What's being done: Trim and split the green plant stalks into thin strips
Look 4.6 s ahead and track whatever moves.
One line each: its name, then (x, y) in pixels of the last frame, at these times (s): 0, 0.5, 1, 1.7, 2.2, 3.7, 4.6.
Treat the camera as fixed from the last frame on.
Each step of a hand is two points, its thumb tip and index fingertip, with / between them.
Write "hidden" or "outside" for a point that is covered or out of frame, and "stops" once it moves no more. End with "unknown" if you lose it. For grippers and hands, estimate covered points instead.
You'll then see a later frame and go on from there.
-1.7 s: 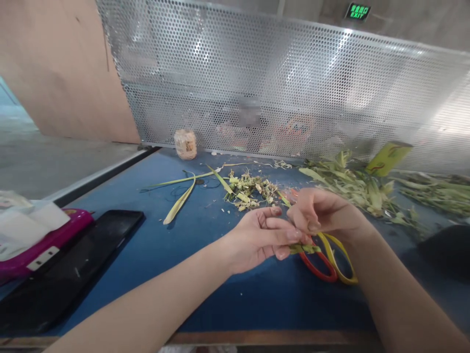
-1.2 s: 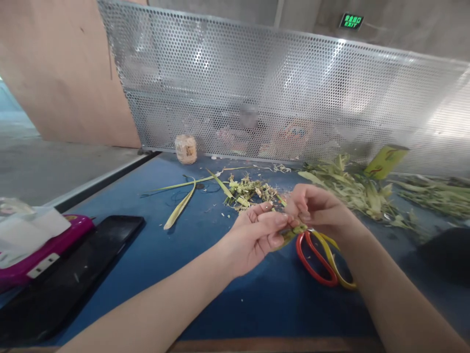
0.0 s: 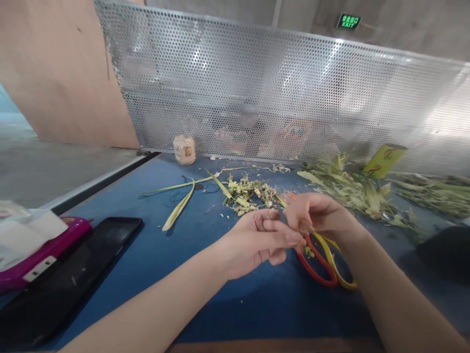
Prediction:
folded green leaf piece: (308, 251) (274, 229) (281, 233) (283, 242) (281, 242) (280, 235) (273, 238)
left hand: (298, 234)/(285, 223) (280, 204)/(251, 198) (279, 203)/(249, 199) (286, 208)/(250, 197) (280, 208)/(250, 195) (273, 208)/(274, 170) (288, 218)/(261, 173)
right hand: (304, 226)/(311, 227) (292, 192)/(292, 183) (279, 206)/(271, 192) (279, 222)/(263, 194) (280, 216)/(264, 193) (280, 206)/(268, 188) (279, 201)/(274, 185)

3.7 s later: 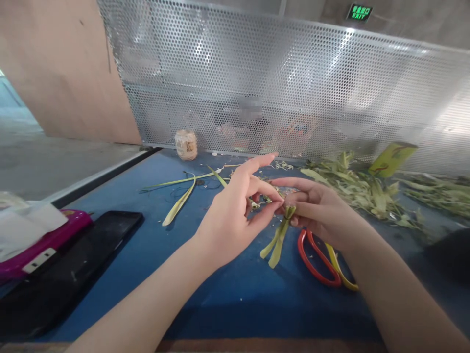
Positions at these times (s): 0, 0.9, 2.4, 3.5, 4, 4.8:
folded green leaf piece: (281, 233) (274, 236) (265, 232) (258, 234) (272, 232) (268, 235)
left hand: (275, 204)/(277, 164) (291, 215)/(263, 168) (275, 195)/(252, 164) (276, 200)/(255, 161) (277, 194)/(246, 155) (277, 201)/(246, 158)
right hand: (282, 203)/(270, 184) (281, 197)/(276, 181) (284, 189)/(287, 175) (277, 197)/(277, 198) (283, 194)/(282, 198) (284, 194)/(284, 195)

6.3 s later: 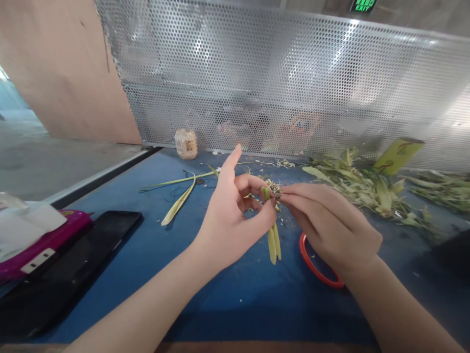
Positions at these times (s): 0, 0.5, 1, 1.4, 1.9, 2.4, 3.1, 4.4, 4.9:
folded green leaf piece: (272, 233) (275, 234) (281, 222) (276, 228) (278, 227) (276, 226) (265, 221) (267, 214) (268, 216)
left hand: (277, 205)/(241, 146) (280, 209)/(246, 146) (277, 194)/(247, 148) (279, 200)/(242, 140) (278, 208)/(248, 137) (275, 206)/(246, 138) (249, 183)/(247, 174) unknown
right hand: (293, 207)/(279, 202) (292, 208)/(278, 200) (293, 204)/(286, 198) (297, 209)/(284, 200) (298, 213)/(280, 207) (294, 212)/(279, 206) (283, 193)/(283, 198) (277, 188)/(280, 196) (281, 184)/(283, 193)

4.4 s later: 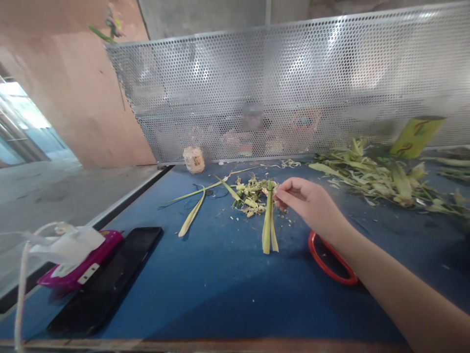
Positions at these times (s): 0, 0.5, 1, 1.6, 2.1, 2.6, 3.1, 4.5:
folded green leaf piece: (269, 218) (269, 219) (268, 219) (257, 215) (264, 219) (261, 217) (240, 213) (247, 210)
right hand: (276, 193)/(279, 199) (277, 189)/(281, 197) (276, 191)/(280, 199) (274, 192)/(281, 199) (277, 195)/(284, 204) (273, 198)/(271, 207) (251, 185)/(253, 189) (260, 193)/(253, 189)

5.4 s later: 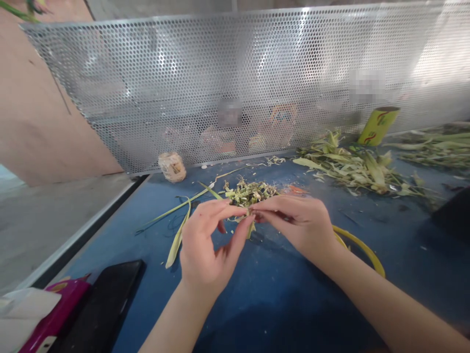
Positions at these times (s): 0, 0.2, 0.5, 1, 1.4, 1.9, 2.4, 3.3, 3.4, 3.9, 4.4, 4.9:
folded green leaf piece: (251, 227) (252, 229) (251, 236) (252, 237) (253, 238) (254, 246) (252, 250) (249, 224) (253, 230) (253, 241) (268, 252) (262, 242)
left hand: (244, 218)/(247, 214) (242, 218)/(243, 203) (246, 220)/(250, 199) (249, 229)/(272, 226) (244, 224)/(255, 217) (247, 232)/(267, 211) (248, 232)/(265, 215) (254, 226)/(213, 172) (252, 220)/(204, 169) (255, 219)/(221, 175) (257, 219)/(230, 180) (257, 219)/(223, 176)
right hand: (261, 212)/(251, 213) (262, 208)/(253, 208) (259, 211)/(255, 212) (258, 216)/(254, 222) (259, 211)/(257, 214) (257, 217)/(253, 221) (255, 216)/(255, 217) (267, 216)/(265, 214) (264, 217)/(267, 212) (266, 216)/(271, 201) (266, 215)/(264, 210) (272, 213)/(280, 208)

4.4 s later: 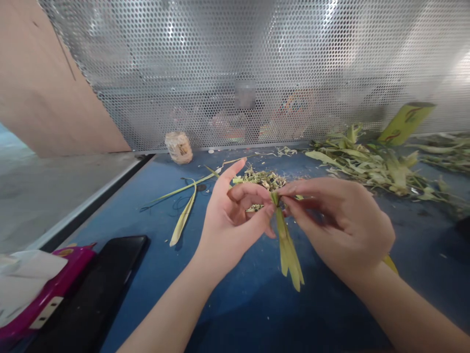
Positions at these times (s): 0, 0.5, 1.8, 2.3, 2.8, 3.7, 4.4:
folded green leaf piece: (285, 240) (279, 229) (277, 223) (276, 217) (273, 218) (263, 218) (257, 215)
left hand: (277, 204)/(246, 161) (276, 204)/(237, 156) (262, 199)/(244, 178) (255, 199)/(245, 185) (261, 198)/(248, 185) (268, 206)/(256, 157) (257, 199)/(238, 154)
right hand: (284, 201)/(284, 196) (293, 199)/(306, 194) (290, 201)/(284, 188) (289, 192)/(288, 185) (283, 193)/(280, 176) (277, 189)/(277, 180) (264, 204)/(272, 211)

